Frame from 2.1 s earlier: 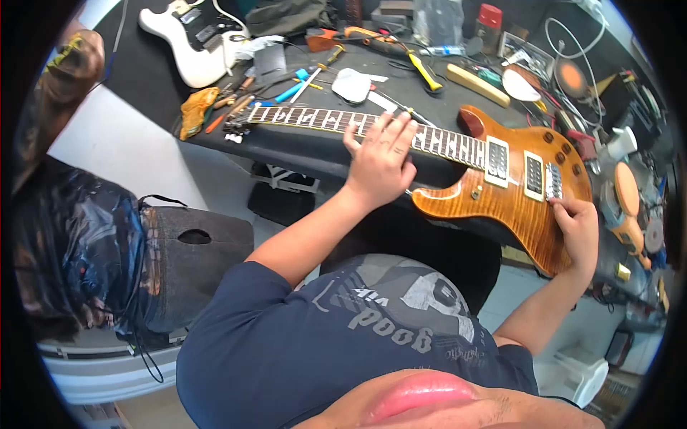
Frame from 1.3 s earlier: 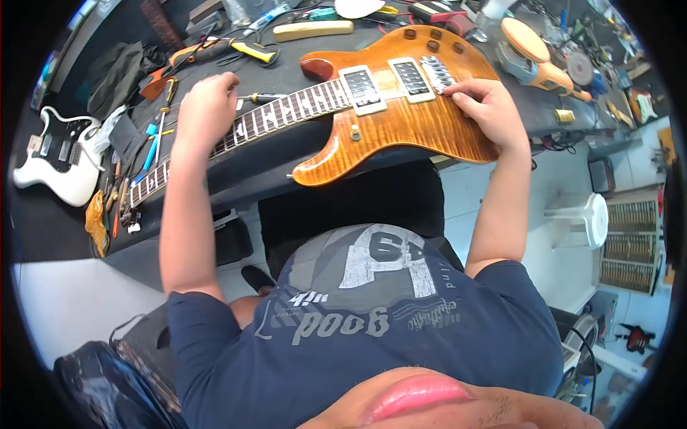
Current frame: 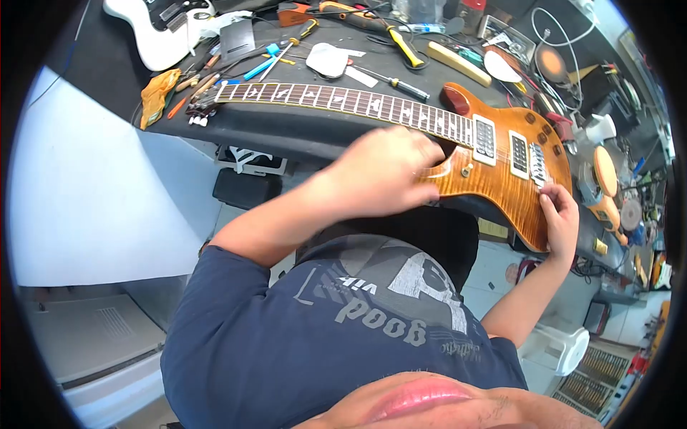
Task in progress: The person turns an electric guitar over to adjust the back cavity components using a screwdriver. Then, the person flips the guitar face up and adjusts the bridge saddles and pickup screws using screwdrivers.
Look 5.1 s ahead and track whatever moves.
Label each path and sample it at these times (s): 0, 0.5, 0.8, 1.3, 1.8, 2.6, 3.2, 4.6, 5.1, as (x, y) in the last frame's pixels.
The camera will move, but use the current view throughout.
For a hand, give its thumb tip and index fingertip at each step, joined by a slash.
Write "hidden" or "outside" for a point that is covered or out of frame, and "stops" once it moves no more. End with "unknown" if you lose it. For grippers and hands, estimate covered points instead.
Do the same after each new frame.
amber flame-top electric guitar: (477, 136) (477, 136) (477, 136) (477, 136) (477, 136) (487, 108) (455, 89) stops
long screwdriver with black and yellow handle: (293, 43) (304, 30) (297, 25) (454, 158) (629, 235) (630, 234) (554, 161) (547, 138) (543, 135)
left hand: (428, 189)/(439, 157) (290, 47)/(290, 45) (285, 32)/(282, 33) (402, 160)/(432, 152) (417, 191)/(439, 165) (368, 102)/(381, 59) (408, 79)/(411, 35) (430, 80)/(426, 25) (434, 82)/(416, 33)
right hand: (544, 197)/(543, 193) (542, 193)/(540, 190) (544, 198)/(542, 194) (498, 190)/(511, 150) (616, 244)/(621, 237) (612, 243)/(620, 231) (570, 182)/(581, 169) (566, 157)/(579, 146) (561, 153)/(563, 145)

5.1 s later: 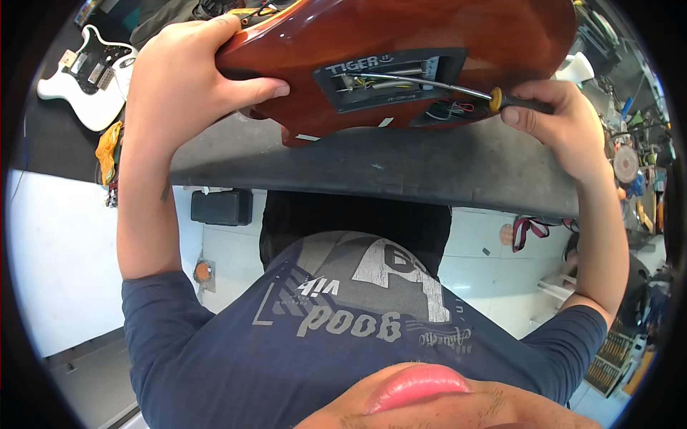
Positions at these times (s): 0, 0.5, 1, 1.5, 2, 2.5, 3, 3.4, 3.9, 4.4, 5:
amber flame-top electric guitar: (335, 71) (327, 77) (329, 78) (328, 75) (327, 74) (328, 76) (327, 77) (323, 80) (324, 80) (323, 82) (333, 79)
long screwdriver with black and yellow handle: (481, 95) (480, 95) (482, 94) (480, 86) (478, 85) (480, 88) (482, 92) (482, 111) (475, 109) (475, 108) (477, 101)
left hand: (275, 89)/(238, 42) (272, 94)/(248, 33) (275, 97)/(251, 39) (273, 89)/(247, 27) (268, 89)/(244, 31) (265, 89)/(235, 39) (262, 88)/(233, 40) (265, 92)/(215, 65) (273, 89)/(224, 61) (274, 94)/(227, 62) (276, 93)/(242, 46)
right hand: (506, 118)/(511, 103) (512, 117)/(515, 83) (512, 116)/(513, 85) (516, 109)/(517, 78) (514, 109)/(520, 80) (509, 110)/(519, 85) (511, 106)/(516, 112) (507, 133)/(514, 110) (502, 131)/(511, 104) (510, 132)/(514, 104) (500, 120)/(508, 98)

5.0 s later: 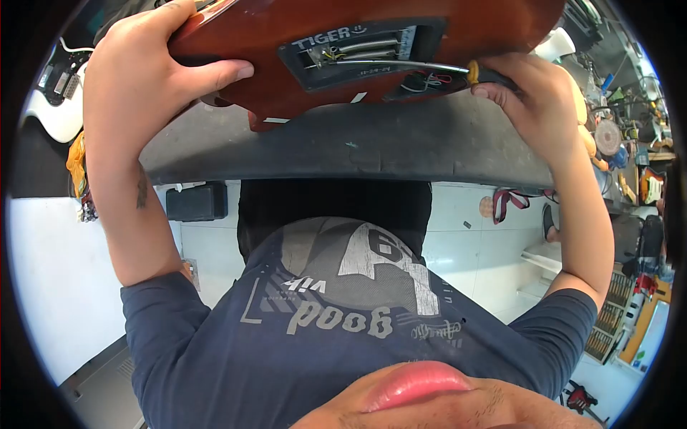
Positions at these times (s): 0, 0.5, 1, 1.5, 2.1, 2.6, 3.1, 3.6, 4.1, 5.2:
long screwdriver with black and yellow handle: (457, 70) (458, 66) (457, 69) (457, 71) (453, 71) (454, 77) (455, 78) (450, 89) (451, 77) (450, 76)
left hand: (238, 71)/(200, 25) (237, 72)/(200, 23) (235, 72)/(192, 28) (223, 77)/(177, 38) (222, 73)/(178, 38) (222, 71)/(177, 36) (218, 79)/(172, 41) (221, 82)/(170, 46) (222, 78)/(173, 43) (230, 72)/(182, 35)
right hand: (483, 90)/(491, 67) (478, 77)/(482, 54) (484, 90)/(481, 49) (488, 90)/(492, 65) (482, 92)/(490, 62) (486, 94)/(495, 67) (486, 94)/(501, 71) (480, 120)/(481, 97) (476, 84)/(485, 82) (475, 92)/(481, 72)

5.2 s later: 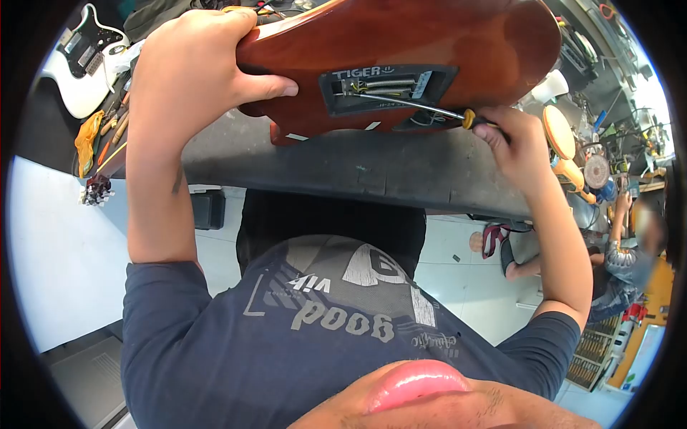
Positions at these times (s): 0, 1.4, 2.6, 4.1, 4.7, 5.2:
amber flame-top electric guitar: (335, 78) (329, 77) (332, 78) (429, 127) (312, 187) (344, 144)
long screwdriver with black and yellow handle: (455, 115) (461, 105) (463, 110) (536, 198) (527, 169) (527, 169)
left hand: (279, 86)/(244, 41) (268, 83)/(226, 50) (279, 86)/(248, 40) (239, 181)/(254, 130) (280, 264)/(290, 248) (315, 226)/(318, 212)
right hand: (476, 130)/(482, 112) (477, 125)/(485, 106) (484, 133)/(486, 125) (538, 218)/(543, 210) (486, 178)/(479, 168) (486, 141)/(490, 132)

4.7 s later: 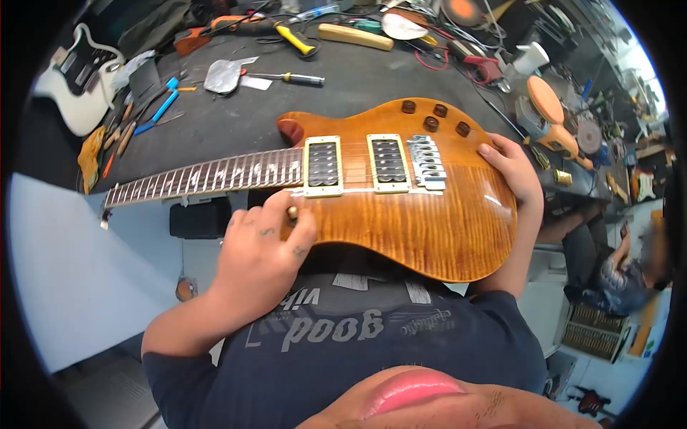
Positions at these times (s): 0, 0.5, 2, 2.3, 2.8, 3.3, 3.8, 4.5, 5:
amber flame-top electric guitar: (320, 166) (346, 128) (339, 124) stops
left hand: (295, 238)/(305, 219) (326, 200)/(328, 185) (252, 165)/(249, 121) (262, 162)/(258, 117) (244, 164)/(254, 118) (264, 78)/(267, 70) (256, 64)/(259, 60) unknown
right hand: (481, 144)/(473, 138) (476, 113)/(480, 106) (406, 133)/(423, 86) (430, 140)/(374, 131) (499, 170)/(500, 164) (552, 355)/(578, 339) outside unknown

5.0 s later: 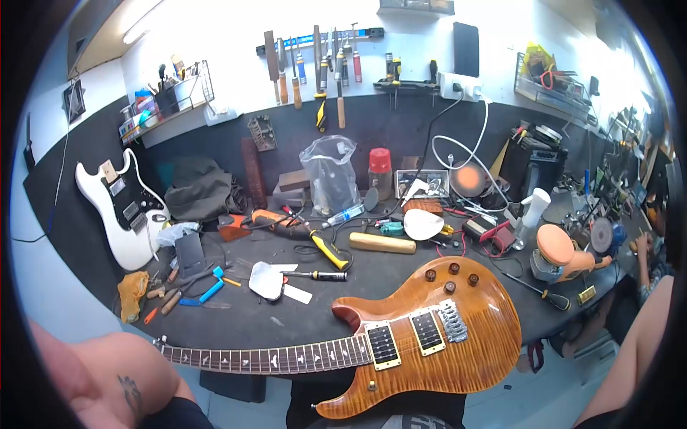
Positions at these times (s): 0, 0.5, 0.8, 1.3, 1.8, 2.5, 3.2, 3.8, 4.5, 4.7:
metal file with wooden handle: (339, 90) (339, 90) (339, 90) (339, 90) (339, 90) (402, 35) (411, 46) (404, 64) (387, 60) (408, 63)

